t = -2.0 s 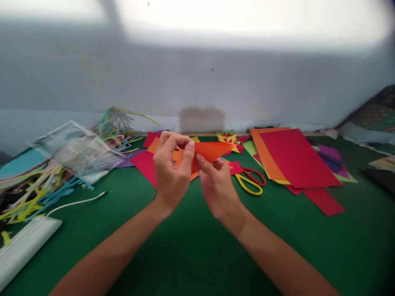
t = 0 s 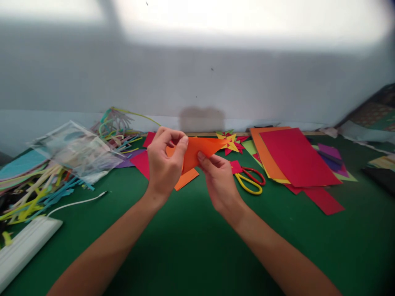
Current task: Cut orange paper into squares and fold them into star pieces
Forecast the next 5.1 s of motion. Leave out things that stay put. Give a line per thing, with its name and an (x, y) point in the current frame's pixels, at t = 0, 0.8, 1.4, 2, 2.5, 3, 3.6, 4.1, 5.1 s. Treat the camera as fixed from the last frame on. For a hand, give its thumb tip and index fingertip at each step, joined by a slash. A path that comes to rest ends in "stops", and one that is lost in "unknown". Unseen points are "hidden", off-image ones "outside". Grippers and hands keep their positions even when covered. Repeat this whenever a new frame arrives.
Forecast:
folded orange paper triangle: (199, 150) (202, 154) (197, 151) (197, 151) (193, 147) (195, 144) (210, 142) (213, 154) (217, 153)
left hand: (186, 139)/(189, 144) (190, 141)/(193, 146) (186, 138)/(188, 143) (189, 139)/(191, 144) (181, 134)/(183, 140) (183, 131)/(184, 137) (186, 129)/(193, 134) (203, 150)/(203, 152) (204, 149)/(203, 151)
right hand: (200, 153)/(197, 150) (199, 154)/(193, 147) (215, 145)/(209, 145) (219, 142)/(210, 144) (229, 140)/(221, 144) (231, 138)/(210, 148) (216, 145)/(223, 131) (209, 149)/(213, 141) (211, 148)/(216, 142)

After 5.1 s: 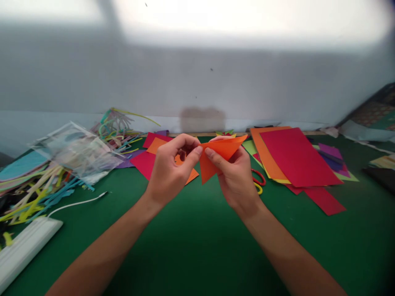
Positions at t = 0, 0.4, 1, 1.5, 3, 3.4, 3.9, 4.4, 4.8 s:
folded orange paper triangle: (217, 154) (217, 154) (217, 154) (217, 154) (209, 157) (207, 155) stops
left hand: (203, 149)/(203, 151) (204, 149)/(202, 152) (203, 149)/(202, 152) (202, 148)/(201, 152) (198, 148)/(197, 153) (198, 147)/(197, 152) (197, 147)/(196, 151) stops

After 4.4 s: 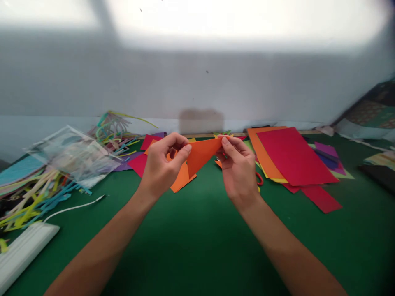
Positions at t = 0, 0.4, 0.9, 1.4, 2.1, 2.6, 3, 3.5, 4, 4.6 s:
right hand: (226, 138)/(225, 139) (228, 138)/(224, 140) (210, 145)/(203, 140) (215, 142)/(213, 143) (226, 136)/(214, 144) (201, 151)/(198, 150) (204, 149)/(199, 146) (206, 149)/(202, 144) (213, 143)/(201, 143) (218, 141)/(209, 143)

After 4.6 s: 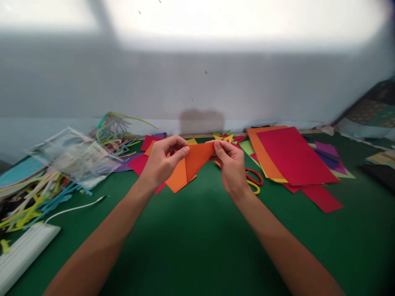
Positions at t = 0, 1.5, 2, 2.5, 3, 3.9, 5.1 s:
folded orange paper triangle: (197, 156) (199, 160) (210, 169) (219, 177) (218, 177) (219, 177) (208, 162)
left hand: (189, 148)/(188, 151) (191, 149)/(190, 152) (202, 159)/(202, 163) (212, 169)/(211, 172) (211, 169)/(209, 173) (211, 168)/(211, 172) (201, 157)/(200, 161)
right hand: (217, 141)/(208, 143) (201, 153)/(196, 160) (213, 164)/(208, 182) (221, 172)/(216, 189) (215, 178)/(218, 193) (214, 179)/(216, 197) (198, 197)/(203, 202)

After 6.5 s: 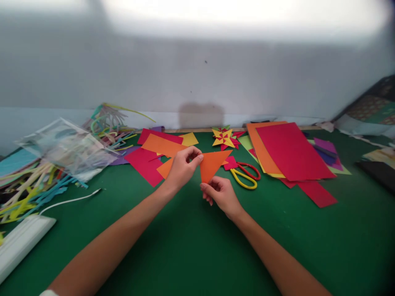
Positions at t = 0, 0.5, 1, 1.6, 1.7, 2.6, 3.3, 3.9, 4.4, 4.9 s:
folded orange paper triangle: (211, 163) (211, 160) (212, 161) (222, 172) (222, 172) (222, 179) (215, 171) (212, 170) stops
left hand: (203, 156)/(202, 160) (202, 154)/(201, 158) (205, 154)/(203, 158) (215, 158)/(211, 164) (214, 158)/(210, 165) (215, 164)/(212, 171) (209, 161)/(207, 167) (207, 160)/(204, 164) stops
right hand: (199, 185)/(205, 191) (202, 181)/(208, 189) (201, 184)/(207, 191) (201, 199)/(204, 208) (200, 201)/(203, 209) (212, 183)/(212, 171) (221, 170)/(222, 167) (227, 165)/(225, 163) (230, 164)/(228, 162) (233, 162)/(228, 161)

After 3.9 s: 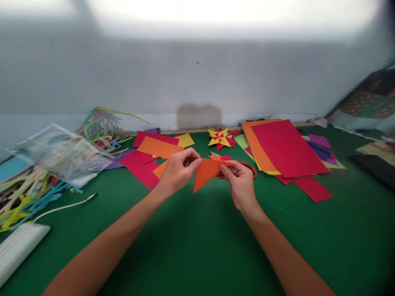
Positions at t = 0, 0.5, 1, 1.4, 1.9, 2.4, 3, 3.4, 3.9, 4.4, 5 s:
folded orange paper triangle: (207, 170) (205, 169) (206, 168) (208, 171) (210, 171) (209, 171) (209, 169) (209, 168) (208, 166) (206, 163) (204, 160)
left hand: (201, 160)/(199, 165) (200, 159)/(198, 164) (200, 160)/(197, 164) (202, 161)/(200, 166) (204, 162)/(202, 167) (203, 160)/(202, 166) (202, 159)/(200, 165) (201, 159)/(200, 165) (199, 157)/(198, 162) (197, 155)/(196, 160) (195, 153)/(193, 158)
right hand: (221, 165)/(219, 163) (224, 163)/(223, 162) (227, 161)/(222, 160) (222, 163)/(220, 163) (217, 167)/(212, 165) (210, 171)/(205, 171) (204, 177)/(199, 186) (202, 177)/(200, 185) (198, 182)/(198, 185) (198, 180)/(200, 192) (197, 181)/(199, 191)

